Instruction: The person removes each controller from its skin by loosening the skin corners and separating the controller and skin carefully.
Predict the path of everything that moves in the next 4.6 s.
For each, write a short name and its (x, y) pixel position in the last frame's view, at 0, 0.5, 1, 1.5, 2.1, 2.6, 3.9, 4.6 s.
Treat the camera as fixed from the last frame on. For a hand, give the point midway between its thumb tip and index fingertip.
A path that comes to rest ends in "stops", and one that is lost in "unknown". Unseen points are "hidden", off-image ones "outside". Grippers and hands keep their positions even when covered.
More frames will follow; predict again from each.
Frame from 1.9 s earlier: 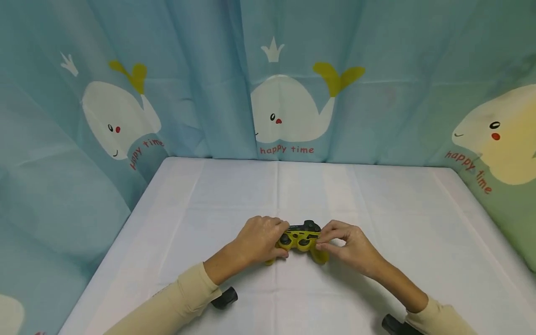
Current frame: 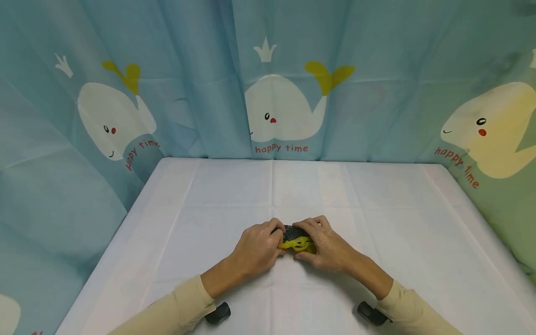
black game controller: (293, 235) (292, 235) (292, 236) (292, 236) (291, 235) (292, 232) (292, 225) (293, 224)
yellow silicone controller skin: (295, 244) (291, 241) (292, 243) (292, 246) (291, 247) (292, 241) (293, 231) (294, 229)
left hand: (283, 247) (277, 238) (270, 247) (266, 255) (265, 256) (275, 243) (276, 239) (278, 238)
right hand: (294, 242) (296, 240) (310, 252) (313, 257) (311, 253) (310, 250) (313, 236) (315, 230)

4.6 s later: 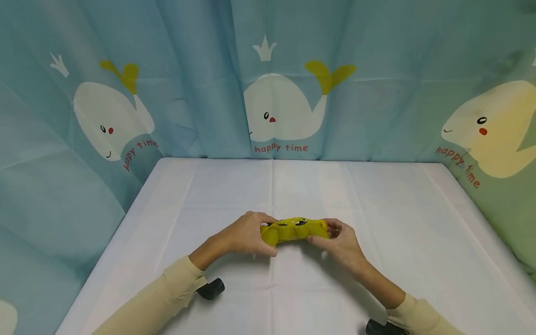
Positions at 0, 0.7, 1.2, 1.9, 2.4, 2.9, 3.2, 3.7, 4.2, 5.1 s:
left hand: (278, 239) (278, 240) (280, 240) (282, 237) (282, 238) (282, 237) (279, 229) (273, 232) (272, 239) (267, 227)

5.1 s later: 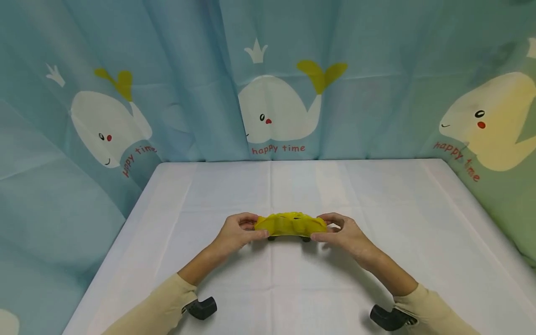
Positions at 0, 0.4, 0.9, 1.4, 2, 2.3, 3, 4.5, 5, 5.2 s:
black game controller: (290, 233) (291, 225) (292, 226) (292, 221) (296, 227) (298, 230) (301, 221) stops
yellow silicone controller skin: (290, 224) (291, 230) (292, 232) (292, 227) (296, 235) (298, 242) (301, 230) stops
left hand: (265, 228) (266, 237) (268, 238) (271, 229) (273, 239) (274, 245) (278, 233) (281, 228) stops
right hand: (315, 228) (314, 236) (314, 238) (315, 231) (320, 244) (322, 249) (326, 234) stops

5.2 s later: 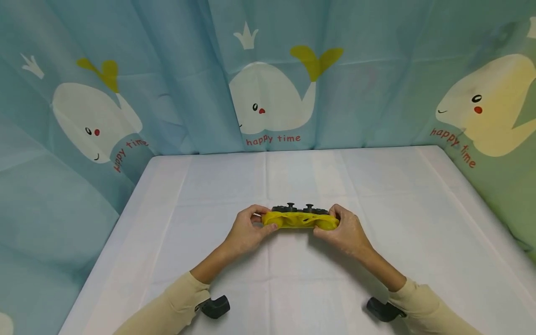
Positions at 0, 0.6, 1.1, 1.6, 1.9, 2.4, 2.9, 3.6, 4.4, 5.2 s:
black game controller: (300, 211) (296, 218) (296, 215) (296, 215) (295, 217) (294, 219) (289, 214) (289, 221) stops
yellow silicone controller skin: (300, 221) (297, 227) (297, 225) (297, 224) (296, 226) (296, 229) (292, 223) (289, 233) stops
left hand: (274, 221) (274, 231) (274, 229) (274, 229) (272, 231) (271, 233) (270, 230) (262, 235) (256, 241) (258, 240)
right hand: (324, 227) (323, 232) (323, 228) (321, 228) (320, 229) (319, 232) (316, 222) (315, 242) (307, 238) (310, 234)

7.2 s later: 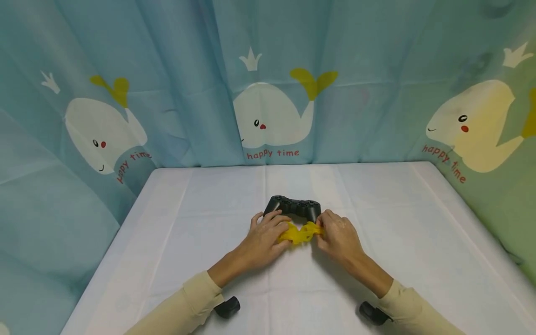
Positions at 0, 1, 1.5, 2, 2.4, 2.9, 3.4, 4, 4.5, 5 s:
yellow silicone controller skin: (300, 234) (301, 238) (303, 251) (308, 252) (309, 248) (302, 261) (307, 264) (301, 268) (301, 258) (300, 247)
left hand: (292, 237) (287, 235) (285, 243) (285, 244) (284, 243) (286, 246) (297, 262) (290, 259) (288, 252) (285, 244)
right hand: (320, 232) (311, 239) (316, 242) (319, 249) (324, 249) (324, 255) (319, 259) (320, 262) (318, 235) (317, 232)

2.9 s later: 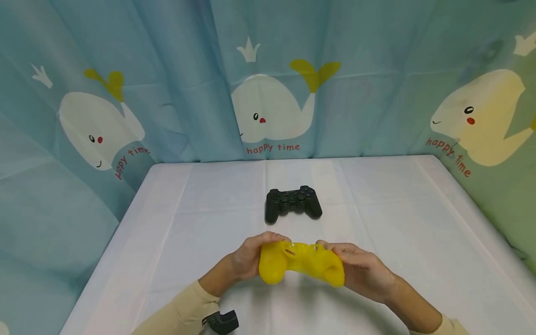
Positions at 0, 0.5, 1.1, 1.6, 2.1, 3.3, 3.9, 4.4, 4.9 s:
yellow silicone controller skin: (302, 260) (307, 262) (302, 266) (301, 255) (300, 244) (314, 248) (323, 244) (322, 249) (321, 249)
left hand: (286, 243) (298, 260) (290, 257) (289, 249) (286, 241) (289, 250) (293, 246) (295, 256) (293, 259)
right hand: (325, 253) (320, 257) (321, 260) (319, 232) (318, 229) (333, 236) (346, 236) (343, 242) (346, 246)

